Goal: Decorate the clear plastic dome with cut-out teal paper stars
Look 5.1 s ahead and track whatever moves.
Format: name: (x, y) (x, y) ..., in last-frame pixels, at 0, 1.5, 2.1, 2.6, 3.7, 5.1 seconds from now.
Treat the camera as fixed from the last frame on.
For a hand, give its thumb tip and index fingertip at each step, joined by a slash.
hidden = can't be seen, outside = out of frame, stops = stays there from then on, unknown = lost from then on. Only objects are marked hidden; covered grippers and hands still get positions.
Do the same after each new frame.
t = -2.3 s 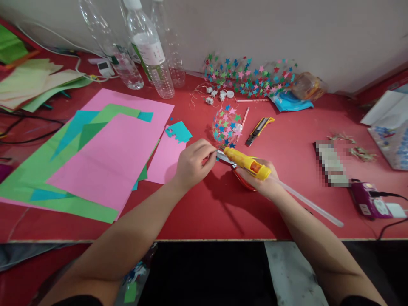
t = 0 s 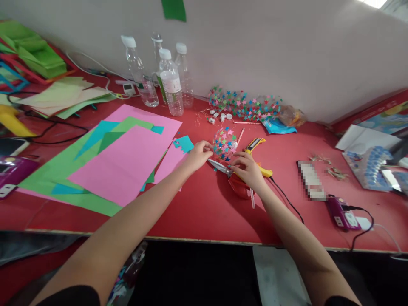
clear plastic dome with paper stars: (224, 144) (209, 172) (214, 175) (218, 171) (218, 172) (213, 167)
small teal paper star: hidden (211, 205) (216, 208) (219, 212) (231, 189) (212, 189)
left hand: (212, 153)/(212, 149) (200, 167)/(204, 159) (211, 176)/(216, 161) (206, 180)/(217, 169) (208, 190)/(211, 184) (208, 191)/(211, 188)
right hand: (230, 166)/(231, 168) (212, 207)/(213, 205) (217, 211)/(219, 209) (221, 213)/(222, 213) (234, 189)/(234, 191) (217, 190)/(215, 194)

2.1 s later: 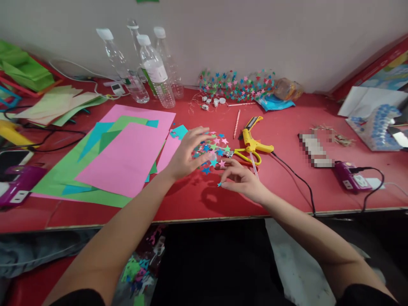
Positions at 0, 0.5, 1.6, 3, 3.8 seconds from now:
small teal paper star: (219, 184) (223, 187) (232, 165) (214, 168) (214, 167)
left hand: (210, 155)/(214, 140) (206, 162)/(215, 148) (210, 170)/(211, 162) (210, 170)/(213, 167) (211, 166)/(212, 167)
right hand: (221, 186)/(223, 185) (225, 187)/(226, 188) (236, 164)/(235, 167) (218, 168)/(217, 172) (218, 167)/(217, 170)

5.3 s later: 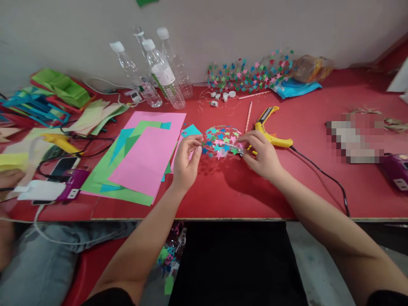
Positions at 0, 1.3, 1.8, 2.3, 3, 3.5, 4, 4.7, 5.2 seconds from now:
clear plastic dome with paper stars: (222, 142) (203, 129) (208, 133) (219, 140) stops
small teal paper star: hidden (226, 150) (226, 150) (233, 162) (234, 168) (233, 162) stops
small teal paper star: hidden hidden hidden hidden hidden (240, 155) (237, 157) (222, 151) (208, 141)
left hand: (201, 148)/(202, 147) (192, 122)/(190, 125) (196, 126)/(193, 127) (208, 132)/(202, 129) (205, 129)/(199, 127) (227, 155)/(224, 168) (238, 162)/(238, 165) (217, 153)/(219, 157) (206, 141)/(207, 143)
right hand: (247, 151)/(236, 144) (240, 156)/(240, 146) (232, 152)/(230, 150) (233, 163)/(233, 163) (235, 168)/(237, 171) (244, 154)/(243, 159) (244, 161)/(237, 162) (276, 139)/(266, 132) (276, 144)/(269, 134)

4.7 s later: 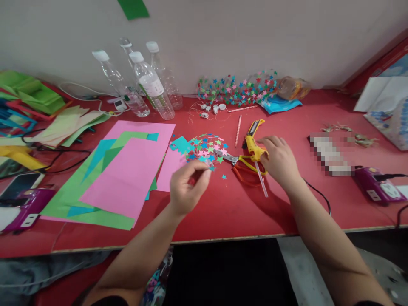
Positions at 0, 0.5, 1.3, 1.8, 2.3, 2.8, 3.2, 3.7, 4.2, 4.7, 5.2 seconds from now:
yellow hot glue gun: (256, 150) (253, 150) (245, 170) (245, 171) (245, 171) (245, 171) (245, 171) (243, 188) (228, 198) stops
small teal paper star: (212, 168) (197, 157) (207, 161) (207, 162) (207, 162) (206, 162) (206, 162) (197, 159) (213, 169) (219, 176) hidden
left hand: (207, 171)/(209, 175) (195, 158)/(197, 160) (204, 162)/(207, 167) (203, 163)/(206, 167) (203, 163)/(205, 168) (203, 163)/(206, 167) (202, 162)/(205, 168) (193, 160)/(196, 163) (210, 170)/(210, 172) (218, 176)/(217, 182) (205, 172)/(210, 167)
right hand: (264, 153)/(255, 146) (264, 156)/(258, 146) (234, 180)/(234, 179) (233, 178)/(234, 182) (233, 180)/(231, 182) unknown

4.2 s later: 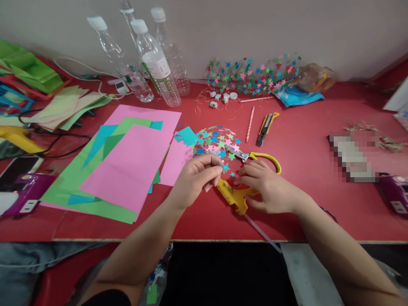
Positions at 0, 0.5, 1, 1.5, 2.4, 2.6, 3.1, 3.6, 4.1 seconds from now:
small teal paper star: (225, 168) (232, 177) hidden hidden (229, 168) (228, 169) hidden hidden hidden
left hand: (222, 168)/(222, 171) (231, 177)/(229, 182) (216, 170)/(220, 164) (219, 168)/(223, 164) (220, 169)/(224, 166) (219, 172)/(225, 166) (217, 164)/(221, 158) (218, 170)/(224, 167) (220, 171)/(226, 168)
right hand: (246, 193)/(236, 185) (239, 182)/(236, 183) (233, 169)/(234, 172) (236, 166)/(236, 171) (233, 170)/(233, 175) (233, 170)/(234, 176) (233, 168)/(233, 175) (231, 169)/(232, 174) (232, 168)/(231, 172)

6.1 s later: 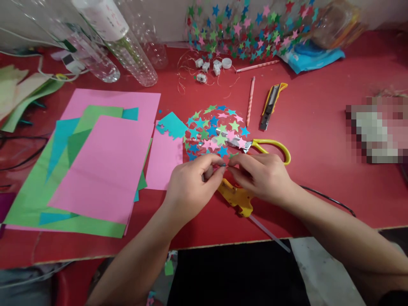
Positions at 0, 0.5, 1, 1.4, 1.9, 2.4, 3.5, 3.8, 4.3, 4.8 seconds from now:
left hand: (219, 168)/(223, 167) (217, 166)/(220, 169) (216, 164)/(217, 167) (216, 163)/(216, 164) (213, 163)/(214, 166) (214, 163)/(214, 165) (199, 143)/(197, 129) (201, 143)/(196, 129) (193, 138)/(188, 126) (183, 134)/(180, 124)
right hand: (234, 166)/(233, 170) (235, 165)/(234, 168) (248, 150)/(245, 152) (250, 147)/(247, 149) (257, 147)/(244, 139) (253, 149)/(242, 139) (246, 163)/(241, 168) (238, 166)/(238, 166) stops

